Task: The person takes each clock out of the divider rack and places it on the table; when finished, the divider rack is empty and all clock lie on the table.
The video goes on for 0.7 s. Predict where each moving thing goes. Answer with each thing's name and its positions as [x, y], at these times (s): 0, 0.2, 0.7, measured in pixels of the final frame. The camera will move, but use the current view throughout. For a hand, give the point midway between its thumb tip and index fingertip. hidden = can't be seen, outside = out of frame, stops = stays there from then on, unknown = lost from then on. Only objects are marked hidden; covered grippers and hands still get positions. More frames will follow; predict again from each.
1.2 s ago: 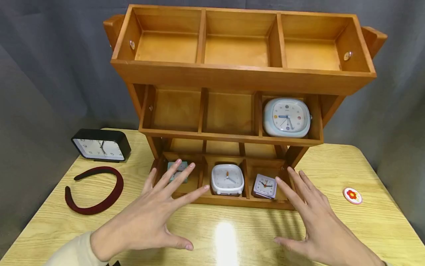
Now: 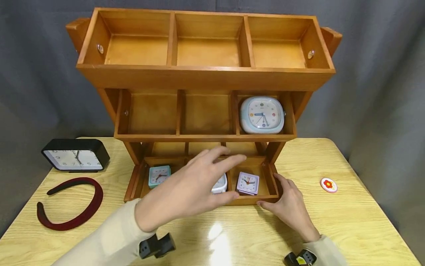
left hand: [241, 172] [260, 141] [285, 118]

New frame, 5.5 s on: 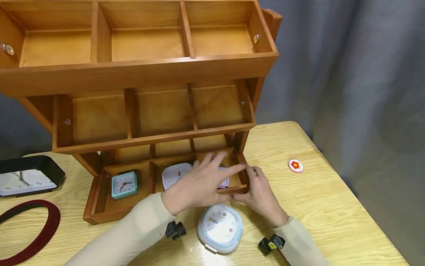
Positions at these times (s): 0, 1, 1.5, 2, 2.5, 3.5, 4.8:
small purple square clock: [220, 177] [219, 178] [219, 177] [216, 175] [208, 193] [173, 236] [171, 237]
left hand: [238, 180] [224, 183] [224, 181] [220, 180] [213, 199] [185, 239] [193, 175]

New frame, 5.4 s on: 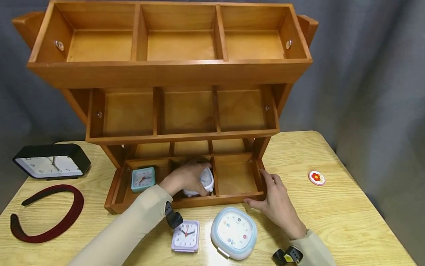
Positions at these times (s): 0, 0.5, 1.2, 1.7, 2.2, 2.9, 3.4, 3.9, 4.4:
white rounded square alarm clock: [197, 181] [197, 178] [194, 182] [169, 203] [132, 236] [135, 240] stops
left hand: [211, 176] [212, 172] [207, 179] [184, 203] [150, 233] [156, 236] [155, 237] [150, 192] [160, 174]

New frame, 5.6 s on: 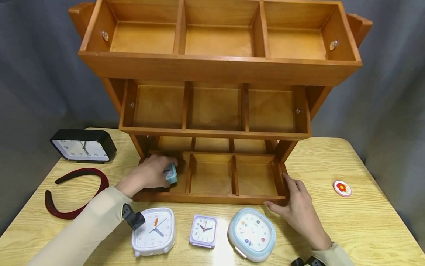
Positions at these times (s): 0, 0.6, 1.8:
small teal square clock: [167, 174] [169, 181] [97, 221]
left hand: [177, 173] [178, 181] [112, 219]

